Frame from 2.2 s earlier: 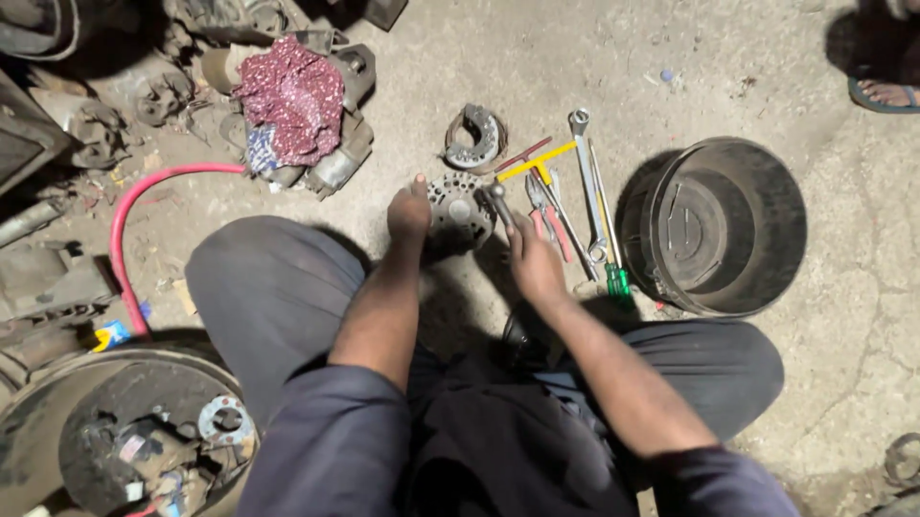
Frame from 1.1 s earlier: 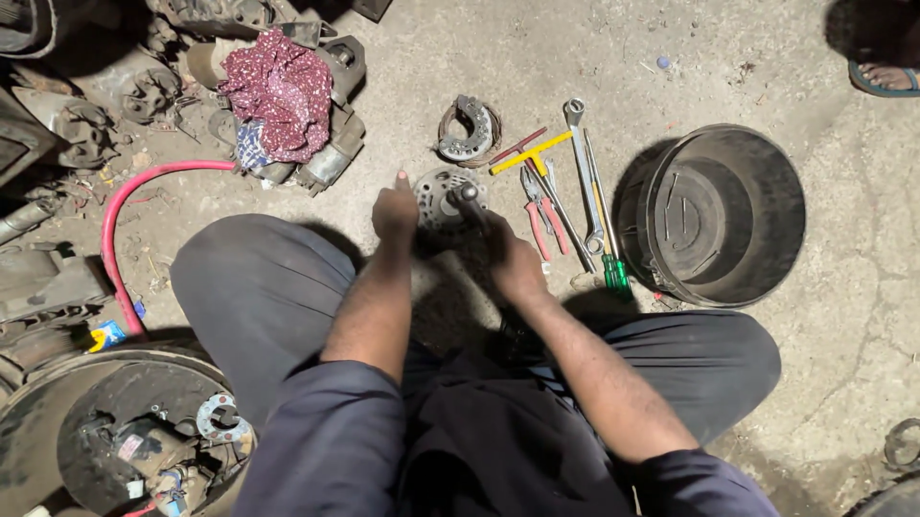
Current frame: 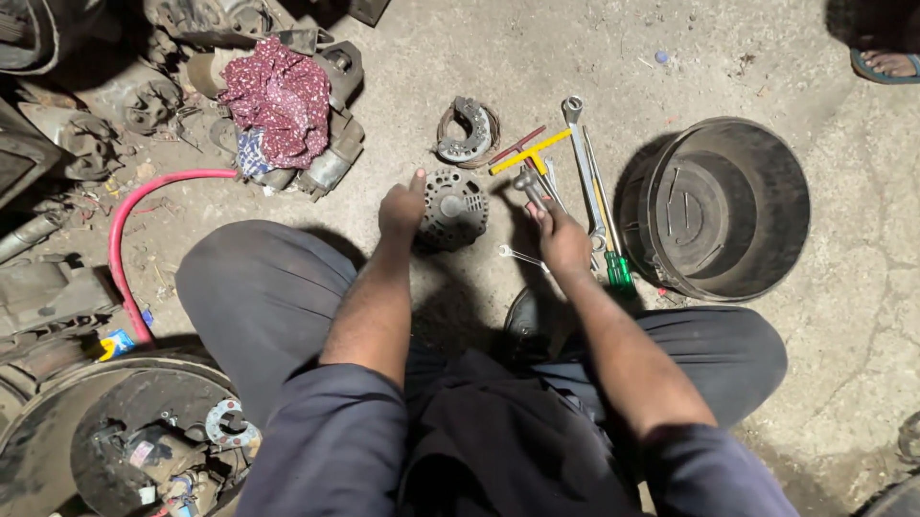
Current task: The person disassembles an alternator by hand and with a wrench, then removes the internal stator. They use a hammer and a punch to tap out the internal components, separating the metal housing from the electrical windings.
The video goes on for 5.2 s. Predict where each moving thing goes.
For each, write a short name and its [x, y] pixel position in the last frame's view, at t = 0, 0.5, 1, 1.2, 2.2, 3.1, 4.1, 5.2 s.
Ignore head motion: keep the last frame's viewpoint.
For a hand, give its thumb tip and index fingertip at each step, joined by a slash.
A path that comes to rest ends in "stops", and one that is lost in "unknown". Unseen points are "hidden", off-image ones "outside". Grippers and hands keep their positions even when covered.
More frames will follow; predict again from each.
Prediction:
small ball-peen hammer: [539, 204] [529, 230] stops
left hand: [422, 172]/[408, 194] [438, 175]/[406, 195] [447, 186]/[420, 210] [448, 184]/[420, 212] [440, 179]/[411, 208] [424, 171]/[416, 186] [420, 172]/[416, 181] [413, 159]/[404, 179]
right hand: [540, 213]/[542, 201] [480, 207]/[466, 222] [467, 198]/[463, 221] [471, 196]/[463, 220] [486, 197]/[470, 224] [479, 212]/[470, 224] [479, 202]/[471, 210] [475, 210]/[469, 215]

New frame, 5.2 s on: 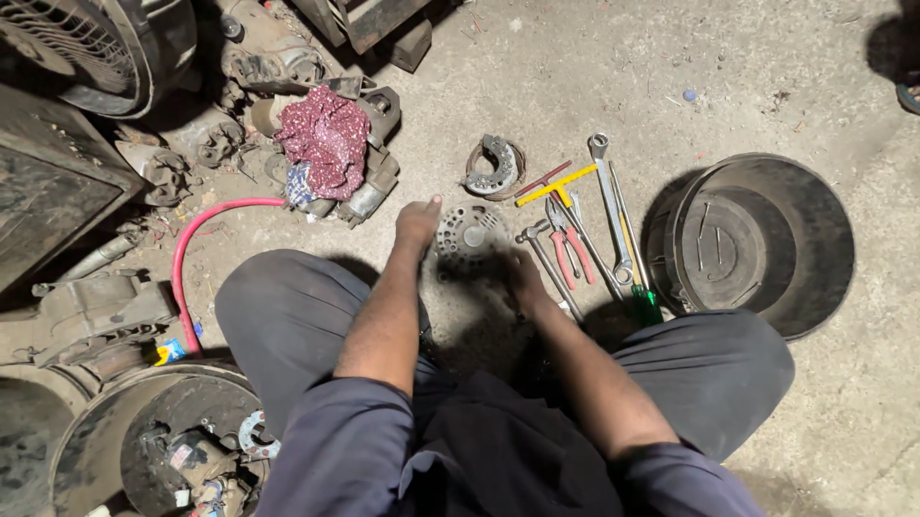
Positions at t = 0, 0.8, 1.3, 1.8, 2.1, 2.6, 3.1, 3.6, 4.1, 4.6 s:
left hand: [443, 201]/[435, 219] [456, 214]/[451, 224] [457, 214]/[449, 223] [467, 219]/[437, 236] [466, 219]/[439, 235] [464, 214]/[436, 233] [456, 216]/[437, 238] [450, 207]/[435, 233] [453, 201]/[427, 227] [452, 199]/[429, 228]
right hand: [499, 248]/[493, 253] [503, 240]/[495, 250] [505, 236]/[497, 252] [504, 236]/[492, 249] [504, 235]/[497, 245] [506, 233]/[500, 249] [500, 241]/[497, 257] [495, 243]/[484, 250] [483, 252]/[480, 240] [488, 235]/[475, 240]

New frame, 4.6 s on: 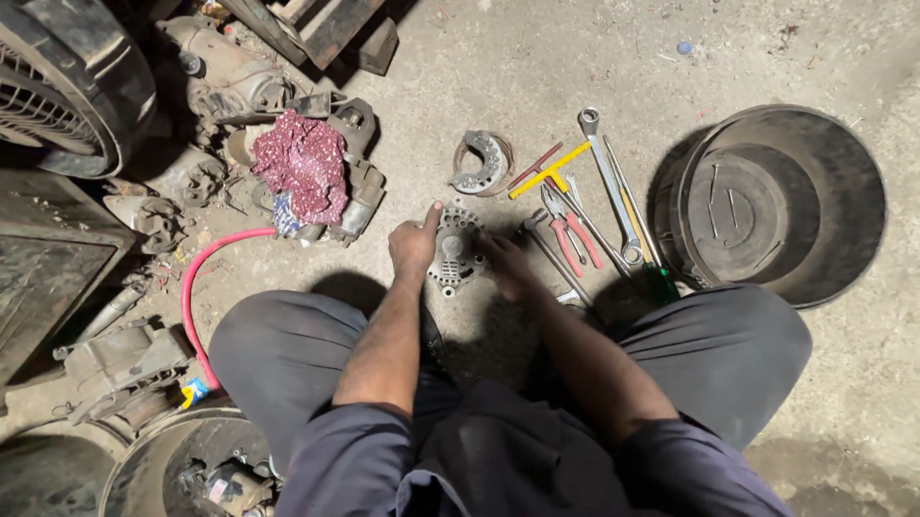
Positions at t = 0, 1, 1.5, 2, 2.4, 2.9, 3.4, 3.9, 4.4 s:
small ball-peen hammer: [553, 257] [553, 257] [553, 257] [553, 257] [553, 257] [555, 277] [556, 223] [531, 277] [525, 289]
left hand: [439, 205]/[424, 236] [428, 208]/[420, 241] [420, 213]/[416, 244] [430, 213]/[419, 245] [429, 212]/[417, 245] [427, 214]/[416, 245] [421, 210]/[412, 242] [419, 234]/[390, 268] [415, 225]/[403, 234]
right hand: [483, 234]/[472, 240] [474, 239]/[473, 251] [489, 252]/[473, 254] [483, 253]/[472, 254] [483, 253]/[469, 256] [557, 285]/[563, 278] [553, 247]/[551, 251] [526, 284]/[522, 292] [519, 297]/[513, 302]

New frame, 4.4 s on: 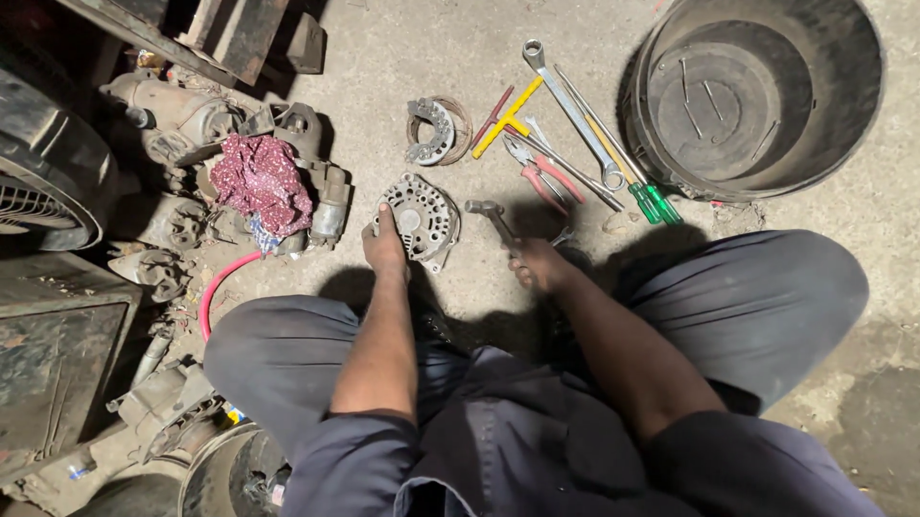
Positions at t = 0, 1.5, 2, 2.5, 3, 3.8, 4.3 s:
round grey metal alternator: [418, 220] [423, 215] [421, 212] [419, 209] [422, 211] [421, 206] [436, 201]
small ball-peen hammer: [506, 234] [493, 221] [526, 222] [503, 221] [505, 224] [522, 201] [528, 229]
right hand: [511, 243]/[507, 250] [509, 230]/[508, 241] [521, 231]/[519, 230] [515, 230]/[513, 233] [515, 230]/[514, 229] [521, 213]/[519, 203] [522, 233]/[527, 227]

